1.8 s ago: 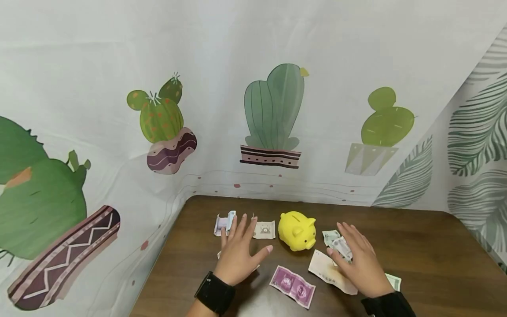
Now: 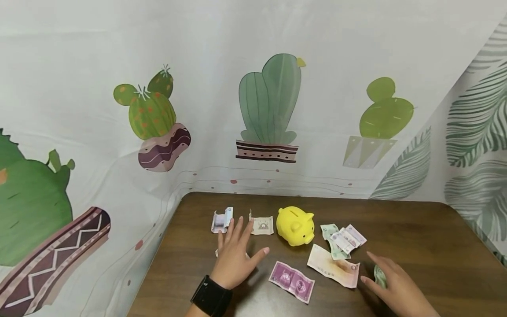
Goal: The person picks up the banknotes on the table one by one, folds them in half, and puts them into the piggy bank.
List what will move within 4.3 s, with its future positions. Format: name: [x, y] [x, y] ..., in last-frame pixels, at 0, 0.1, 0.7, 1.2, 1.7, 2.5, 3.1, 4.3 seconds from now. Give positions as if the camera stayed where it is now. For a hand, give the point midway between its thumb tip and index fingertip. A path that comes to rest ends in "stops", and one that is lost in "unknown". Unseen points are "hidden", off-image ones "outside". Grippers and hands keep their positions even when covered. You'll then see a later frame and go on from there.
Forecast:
pale green banknote: [381, 277] [381, 277] [381, 277] [385, 280] [385, 279] [385, 275] [382, 268] [366, 262]
right hand: [360, 266] [360, 269] [373, 285] [378, 290] [381, 287] [380, 281] [374, 273] [357, 261]

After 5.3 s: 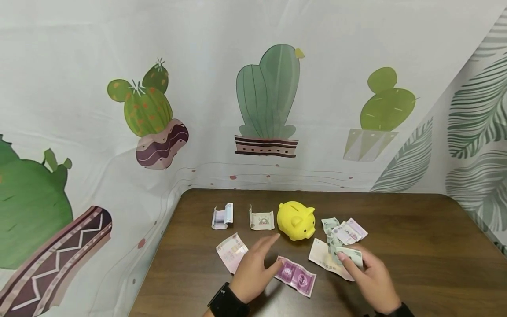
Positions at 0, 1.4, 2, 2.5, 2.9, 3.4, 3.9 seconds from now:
pale green banknote: [347, 255] [306, 255] [302, 258] [298, 259] [296, 259] [293, 256] [287, 254]
left hand: [278, 246] [287, 249] [290, 251] [293, 256] [292, 255] [289, 256] [284, 254]
right hand: [336, 254] [299, 253] [294, 259] [290, 264] [289, 264] [292, 260] [299, 253]

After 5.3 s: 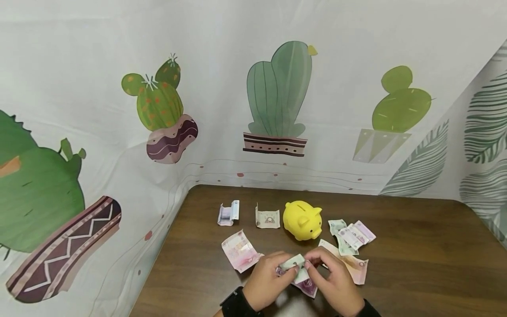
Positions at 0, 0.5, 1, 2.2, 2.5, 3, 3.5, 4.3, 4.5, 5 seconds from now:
left hand: [296, 265] [292, 258] stops
right hand: [301, 262] [301, 260] [303, 259] [301, 258] [301, 255] [302, 250] [297, 261] stops

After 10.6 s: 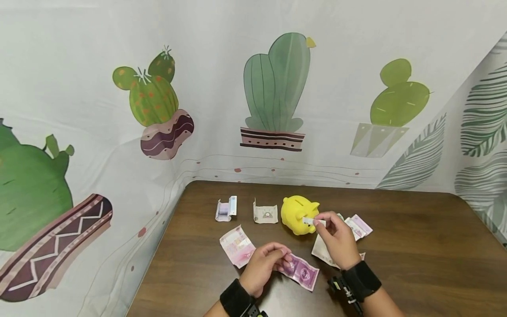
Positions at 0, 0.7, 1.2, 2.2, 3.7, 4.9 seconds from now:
pale green banknote: [314, 222] [313, 210] [310, 204] [307, 202] [301, 201] hidden
left hand: [285, 252] [284, 253] [284, 254] [286, 255] [265, 227] [228, 222]
right hand: [311, 221] [312, 208] [308, 202] [297, 201] [297, 204] [296, 211]

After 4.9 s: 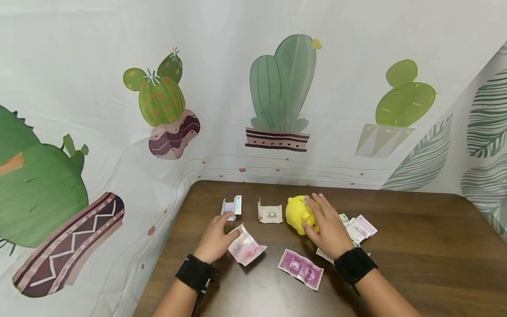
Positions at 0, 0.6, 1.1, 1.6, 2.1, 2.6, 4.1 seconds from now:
left hand: [233, 221] [237, 229] [238, 230] [236, 229] [236, 228] [237, 228] [232, 232]

